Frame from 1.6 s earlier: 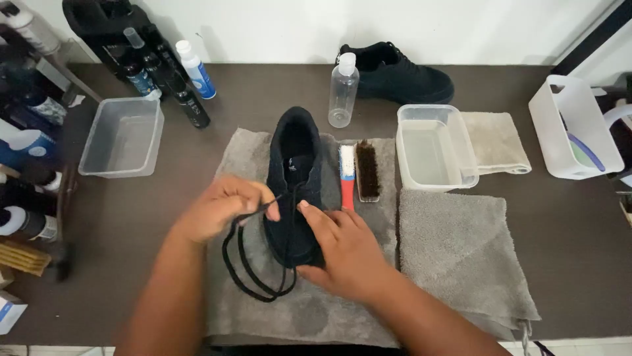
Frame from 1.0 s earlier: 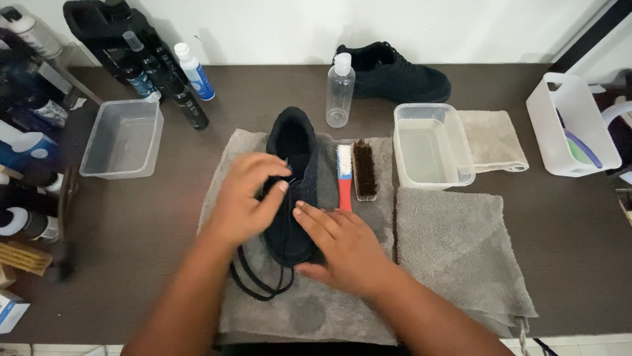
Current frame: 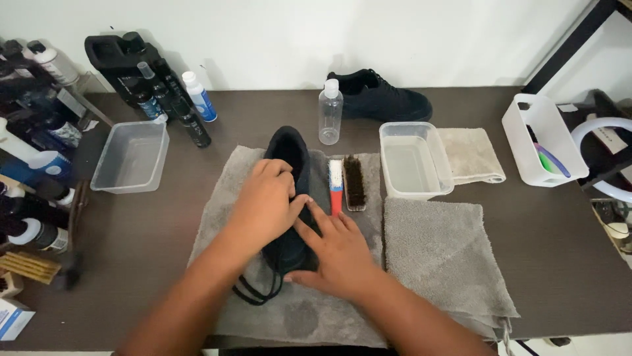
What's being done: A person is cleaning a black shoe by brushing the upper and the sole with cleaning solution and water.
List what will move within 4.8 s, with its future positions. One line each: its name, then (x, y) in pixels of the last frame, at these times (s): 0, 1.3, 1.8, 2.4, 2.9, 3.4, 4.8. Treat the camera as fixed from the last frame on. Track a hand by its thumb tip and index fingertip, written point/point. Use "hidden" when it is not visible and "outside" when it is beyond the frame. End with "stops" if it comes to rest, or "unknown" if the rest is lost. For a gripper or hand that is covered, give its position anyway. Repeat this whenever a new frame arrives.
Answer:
black shoelace: (258, 294) (246, 280) (252, 291) (259, 290) (245, 257) (262, 284) (283, 288)
left hand: (305, 195)/(289, 198) (288, 209)/(279, 219) (308, 197)/(294, 216) (316, 197)/(290, 215) (305, 237)/(297, 243) (295, 196)/(299, 191) (272, 202)/(278, 196)

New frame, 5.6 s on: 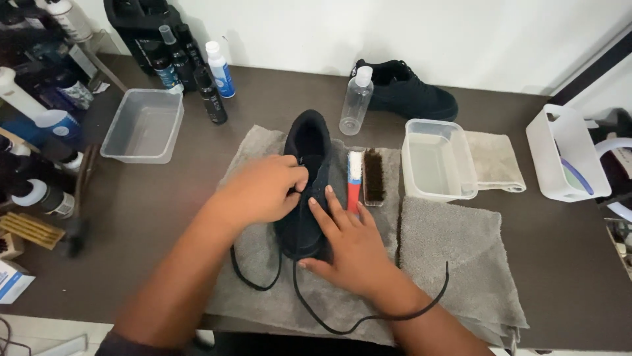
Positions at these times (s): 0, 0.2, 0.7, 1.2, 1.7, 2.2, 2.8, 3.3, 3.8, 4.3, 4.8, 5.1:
black shoelace: (295, 279) (296, 279) (294, 278) (296, 279) (298, 279) (299, 277) (301, 273) (310, 266) (313, 265) (302, 241) (291, 244) (288, 246)
left hand: (298, 193)/(296, 192) (298, 193)/(292, 196) (291, 203)/(293, 196) (295, 198)/(289, 196) (298, 203)/(289, 196) (295, 199)/(280, 194) (296, 186)/(278, 196) (287, 211)/(270, 215) (284, 189)/(271, 200) (299, 184)/(278, 200) (292, 231)/(276, 233) (299, 178)/(278, 197)

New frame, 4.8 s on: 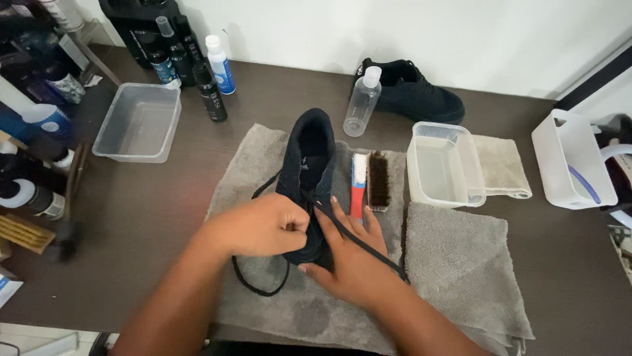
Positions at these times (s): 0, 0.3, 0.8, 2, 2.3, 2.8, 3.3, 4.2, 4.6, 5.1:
black shoelace: (294, 252) (292, 253) (280, 267) (276, 278) (268, 277) (269, 284) (279, 277) stops
left hand: (295, 238)/(279, 240) (303, 183)/(282, 202) (299, 240)/(285, 246) (316, 209)/(281, 230) (294, 188)/(277, 204) (311, 273)/(282, 270) (319, 199)/(308, 189) (320, 193)/(314, 185) (319, 191)/(311, 193) (318, 189)/(310, 195)
right hand: (301, 267)/(317, 207) (301, 266)/(316, 205) (302, 266)/(318, 208) (302, 265)/(319, 204) (302, 266)/(319, 204) (309, 265)/(320, 200) stops

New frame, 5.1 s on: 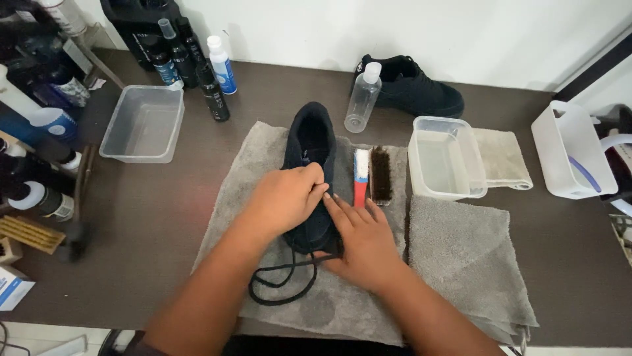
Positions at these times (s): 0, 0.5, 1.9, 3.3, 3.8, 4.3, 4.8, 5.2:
left hand: (321, 184)/(313, 190) (325, 184)/(317, 190) (320, 187)/(317, 183) (324, 195)/(309, 199) (327, 186)/(318, 194) (332, 191)/(317, 195) (319, 207)/(303, 215) (334, 190)/(318, 195)

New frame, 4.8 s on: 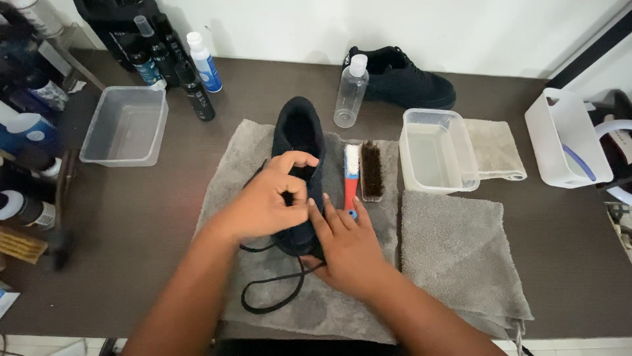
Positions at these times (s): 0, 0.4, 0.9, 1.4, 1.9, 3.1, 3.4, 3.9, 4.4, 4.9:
black shoelace: (276, 277) (273, 279) (273, 281) (274, 277) (284, 273) (297, 271) (331, 276) (302, 272) (326, 302) (302, 281)
left hand: (306, 208)/(289, 217) (322, 189)/(306, 195) (315, 185)/(306, 197) (310, 222)/(293, 234) (310, 187)/(316, 184) (317, 194)/(325, 198) (370, 283)/(371, 291) (318, 188)/(323, 186) (374, 272)/(379, 274) (280, 179)/(287, 177)
right hand: (302, 257)/(312, 203) (302, 260)/(312, 205) (303, 257)/(311, 206) (302, 254)/(312, 210) (304, 257)/(317, 204) (307, 254)/(310, 206) (315, 242)/(311, 200) (301, 254)/(313, 197) (325, 253)/(306, 204) (309, 269)/(310, 195)

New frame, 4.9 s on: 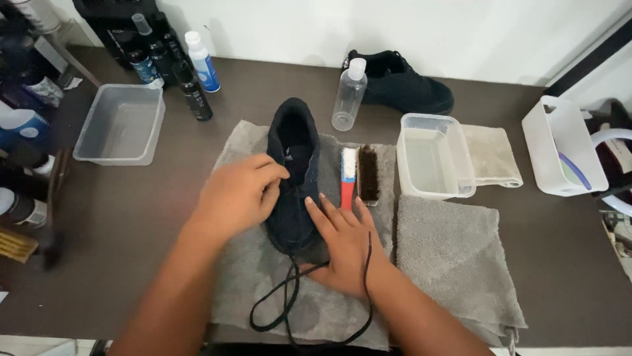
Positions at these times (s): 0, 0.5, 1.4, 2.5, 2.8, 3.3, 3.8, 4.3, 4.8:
black shoelace: (296, 287) (297, 289) (297, 288) (299, 288) (301, 291) (291, 289) (291, 291) (284, 294) (277, 295)
left hand: (276, 183)/(283, 181) (284, 198)/(286, 189) (282, 188)/(279, 183) (308, 192)/(296, 196) (312, 195)/(297, 196) (301, 198)/(287, 205) (312, 189)/(299, 201) (312, 199)/(291, 211) (318, 219)/(286, 232)
right hand: (303, 273)/(306, 199) (299, 270)/(306, 200) (301, 270)/(310, 200) (301, 267)/(311, 200) (306, 256)/(304, 209) (298, 258)/(300, 205) (295, 258)/(303, 210) (294, 258)/(302, 209) (300, 257)/(307, 216)

